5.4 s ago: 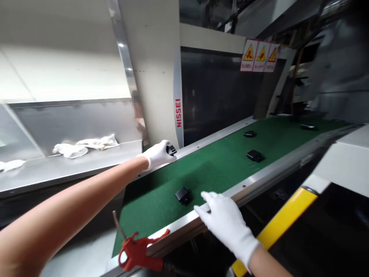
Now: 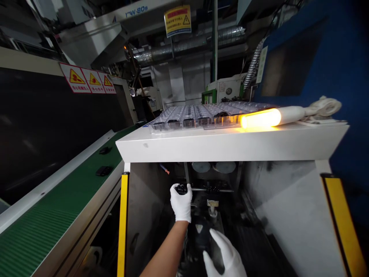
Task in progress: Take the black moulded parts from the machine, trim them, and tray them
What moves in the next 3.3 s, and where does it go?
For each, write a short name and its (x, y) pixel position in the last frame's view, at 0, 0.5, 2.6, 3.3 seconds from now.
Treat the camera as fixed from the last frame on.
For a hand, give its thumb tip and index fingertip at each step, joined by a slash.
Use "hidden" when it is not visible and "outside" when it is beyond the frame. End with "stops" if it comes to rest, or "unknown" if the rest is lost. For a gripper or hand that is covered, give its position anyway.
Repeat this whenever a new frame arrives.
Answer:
left hand: (187, 185)/(179, 186) (189, 188)/(181, 187) (142, 223)/(174, 202) unknown
right hand: (207, 251)/(211, 232) (193, 196)/(190, 189) (205, 243)/(189, 215) (237, 244)/(229, 224)

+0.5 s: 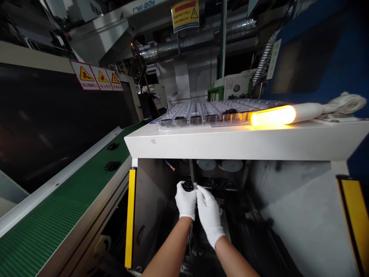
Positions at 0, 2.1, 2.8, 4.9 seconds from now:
left hand: (194, 184)/(186, 183) (150, 214)/(181, 197) unknown
right hand: (199, 192)/(195, 186) (211, 237)/(195, 210) (243, 241)/(235, 220) unknown

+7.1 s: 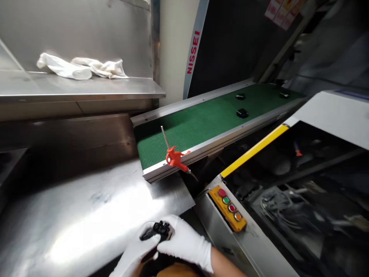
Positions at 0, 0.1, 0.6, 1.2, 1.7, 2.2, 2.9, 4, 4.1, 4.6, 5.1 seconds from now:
black moulded plastic part: (150, 234) (152, 233) (143, 247) (133, 267) outside outside outside outside outside (122, 276) outside
black moulded plastic part: (163, 229) (161, 226) (149, 227) (147, 233) (143, 249) (147, 250) (142, 260) (148, 259) (149, 256) (154, 248) (152, 251)
left hand: (161, 233)/(162, 229) (160, 230)/(163, 227) (148, 229)/(151, 223) (143, 240)/(145, 236) (106, 244)/(133, 243) (88, 254)/(124, 245) (124, 261)/(129, 247) outside/(137, 244) outside/(135, 243) (136, 276)/(128, 244) outside/(117, 247)
right hand: (160, 246)/(157, 231) (179, 227)/(178, 212) (213, 207)/(219, 207) (171, 233)/(172, 210) (142, 245)/(140, 240) (143, 249)/(143, 236) outside/(133, 246) (143, 262)/(143, 253) (144, 259)/(145, 250) (153, 248)/(158, 234) (155, 249)/(156, 236)

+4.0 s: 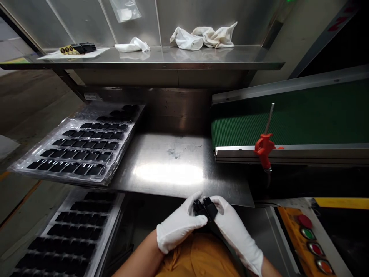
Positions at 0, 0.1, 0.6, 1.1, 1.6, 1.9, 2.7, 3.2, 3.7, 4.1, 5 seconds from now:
black moulded plastic part: (199, 208) (197, 205) (197, 204) (192, 204) (191, 202) (191, 204) (191, 199) (188, 198) (191, 211) (182, 218) (182, 225)
black moulded plastic part: (210, 209) (211, 207) (216, 205) (216, 205) (210, 202) (215, 194) (209, 178) stops
orange air blow gun: (265, 147) (265, 147) (265, 147) (265, 147) (265, 147) (265, 147) (265, 147) (265, 147) (275, 147) (223, 235) (214, 230)
left hand: (208, 221)/(204, 193) (208, 217)/(201, 191) (203, 212)/(196, 189) (196, 212)/(190, 185) (195, 210)/(190, 187) (202, 217)/(195, 196) (198, 196)/(198, 195) (190, 194)/(192, 192) (192, 201)/(196, 200) (187, 209)/(187, 212) (189, 215)/(185, 218)
right hand: (206, 207)/(205, 202) (206, 206)/(207, 202) (214, 205)/(219, 198) (217, 206)/(220, 198) (209, 203)/(214, 195) (209, 198)/(216, 188) (215, 183)/(213, 178) (246, 173)/(249, 167) (265, 152)/(266, 143) (237, 240)/(232, 236) (227, 237)/(224, 231)

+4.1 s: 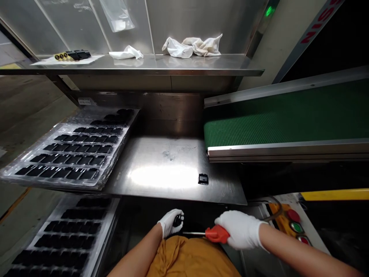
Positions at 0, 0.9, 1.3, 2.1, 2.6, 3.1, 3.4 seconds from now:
black moulded plastic part: (178, 220) (178, 227) (177, 228) (179, 222) (178, 227) (184, 232) (183, 231)
orange air blow gun: (217, 234) (209, 229) (212, 229) (211, 225) (210, 227) (213, 230) (219, 231)
left hand: (183, 211)/(183, 214) (185, 217)/(182, 220) (184, 221)/(182, 217) (186, 230)/(184, 219) (181, 208)/(181, 220) (194, 217)/(186, 223) (191, 221)/(185, 221)
right hand: (230, 237)/(226, 234) (222, 236)/(219, 230) (224, 237)/(223, 231) (226, 234)/(221, 228) (223, 235)/(220, 230) (228, 238)/(225, 232) (233, 238)/(230, 232)

